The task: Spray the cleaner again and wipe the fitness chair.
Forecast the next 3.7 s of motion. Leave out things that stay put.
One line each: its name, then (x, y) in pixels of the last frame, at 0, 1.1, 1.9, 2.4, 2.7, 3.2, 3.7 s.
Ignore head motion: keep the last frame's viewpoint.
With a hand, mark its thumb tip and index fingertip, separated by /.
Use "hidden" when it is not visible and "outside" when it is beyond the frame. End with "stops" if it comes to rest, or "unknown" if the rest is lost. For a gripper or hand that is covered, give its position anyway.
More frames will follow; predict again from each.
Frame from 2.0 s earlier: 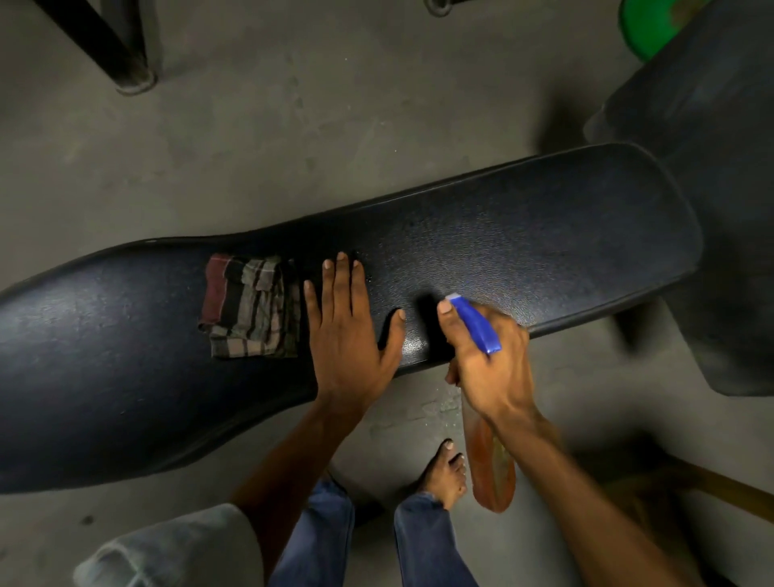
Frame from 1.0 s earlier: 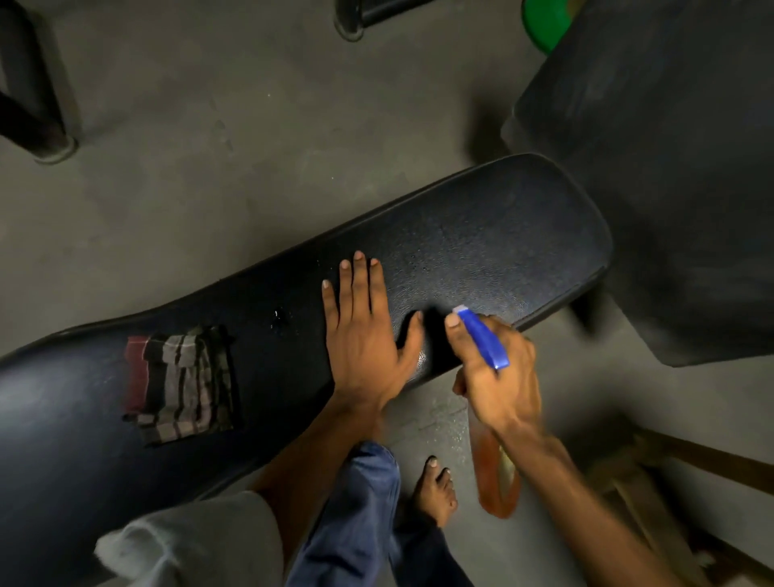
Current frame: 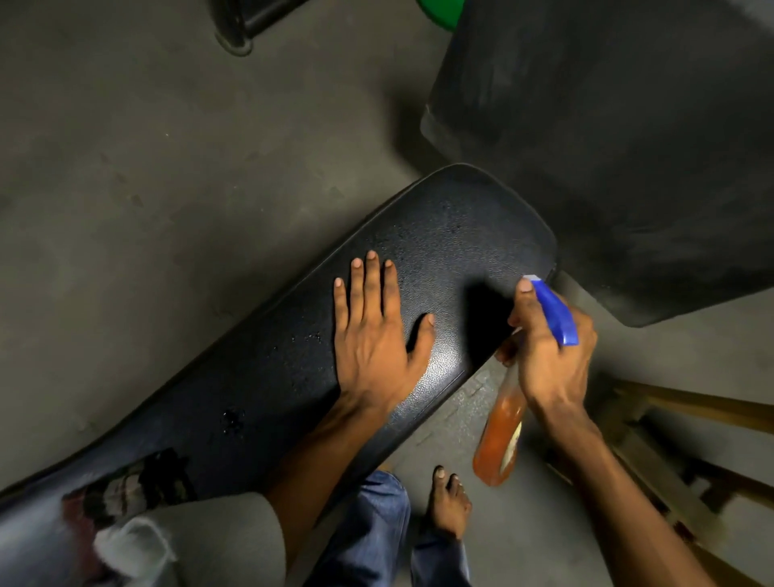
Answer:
spray bottle with blue nozzle and orange liquid: (518, 387) (537, 461) (561, 507) (524, 575) outside (456, 583) (482, 586)
left hand: (424, 313)/(381, 263) (447, 318)/(414, 266) (406, 356)/(378, 313) (350, 400)/(296, 366) (288, 439)/(229, 417) (261, 463)/(200, 446) (273, 461)/(214, 444)
right hand: (525, 280)/(518, 323) (525, 360)/(522, 397) (523, 394)/(529, 427) (453, 464)/(476, 486) (424, 485)/(450, 510) (389, 467)/(414, 488) (433, 467)/(450, 486)

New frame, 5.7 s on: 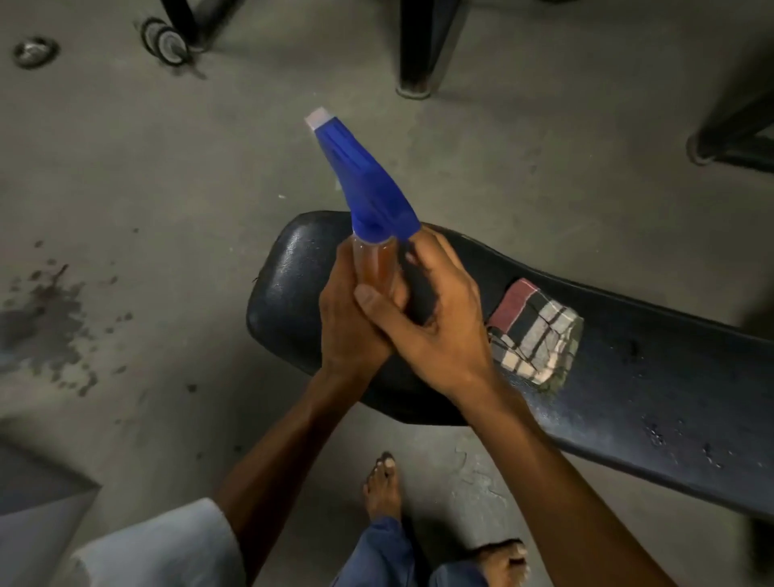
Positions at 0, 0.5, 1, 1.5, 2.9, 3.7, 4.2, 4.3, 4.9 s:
spray bottle with blue nozzle and orange liquid: (375, 248) (393, 273) (387, 309) stops
folded checkered rag with red edge: (535, 334) (535, 334) (534, 324) (614, 355) (721, 402) outside outside outside outside
left hand: (411, 427)/(388, 396) (408, 303)/(371, 264) (483, 346)/(479, 314) (554, 335)/(554, 299) (686, 357)/(672, 318) (772, 382)/(768, 346) outside outside outside
right hand: (367, 282)/(393, 221) (400, 325)/(410, 257) (523, 317)/(533, 282) (626, 341)/(651, 315) (724, 385)/(746, 350) outside outside outside outside

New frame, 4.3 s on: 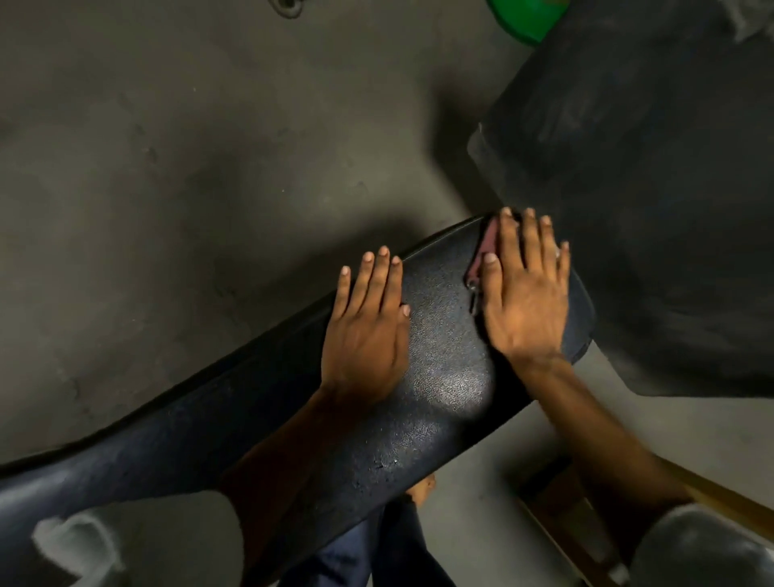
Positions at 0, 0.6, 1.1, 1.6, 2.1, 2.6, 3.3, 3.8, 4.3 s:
folded checkered rag with red edge: (510, 269) (546, 304) (494, 347) (424, 383) (361, 444) (237, 514) (188, 529) (265, 518) (332, 470)
left hand: (399, 306)/(390, 259) (435, 323)/(435, 271) (499, 329)/(507, 283) (436, 379)/(424, 325) (367, 423)/(331, 383) (255, 481)/(196, 463) (214, 483)/(147, 482) (196, 521)/(132, 502) (204, 504)/(147, 481)
right hand: (497, 255)/(517, 211) (536, 289)/(563, 250) (547, 335)/(564, 292) (472, 338)/(474, 293) (407, 362)/(407, 313) (368, 375)/(360, 327) (368, 375)/(359, 326) (251, 525)/(229, 469) (309, 474)/(301, 418)

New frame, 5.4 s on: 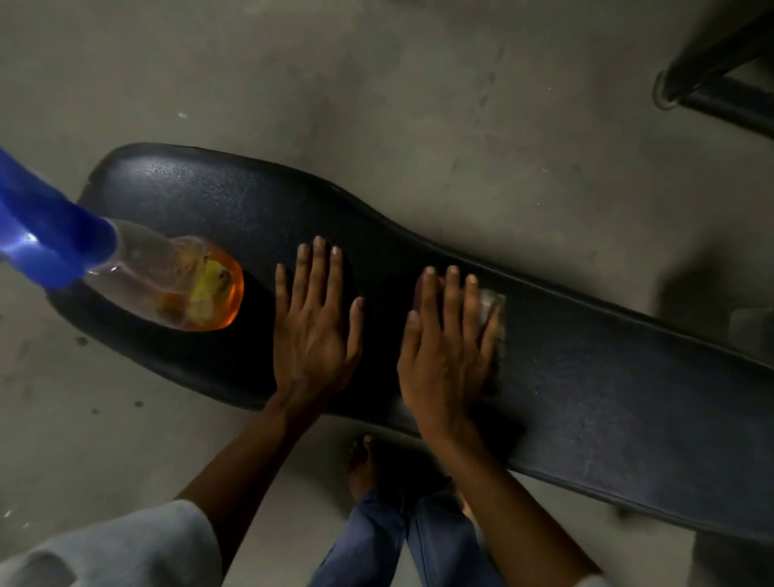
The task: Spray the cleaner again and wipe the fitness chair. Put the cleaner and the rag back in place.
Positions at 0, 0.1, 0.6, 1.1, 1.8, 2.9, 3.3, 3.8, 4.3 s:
spray bottle with blue nozzle and orange liquid: (127, 264) (127, 264) (127, 264) (127, 264) (127, 264) (611, 328) outside outside outside
folded checkered rag with red edge: (460, 324) (426, 297) (502, 352) (460, 370) (444, 368) outside outside outside outside
left hand: (353, 296)/(326, 248) (351, 296)/(326, 249) (354, 297)/(329, 249) (391, 367)/(377, 325) (241, 310)/(105, 319) outside unknown
right hand: (419, 309)/(440, 268) (380, 287)/(392, 243) (468, 337)/(497, 300) (453, 363)/(478, 319) (438, 377)/(465, 352) outside outside outside outside

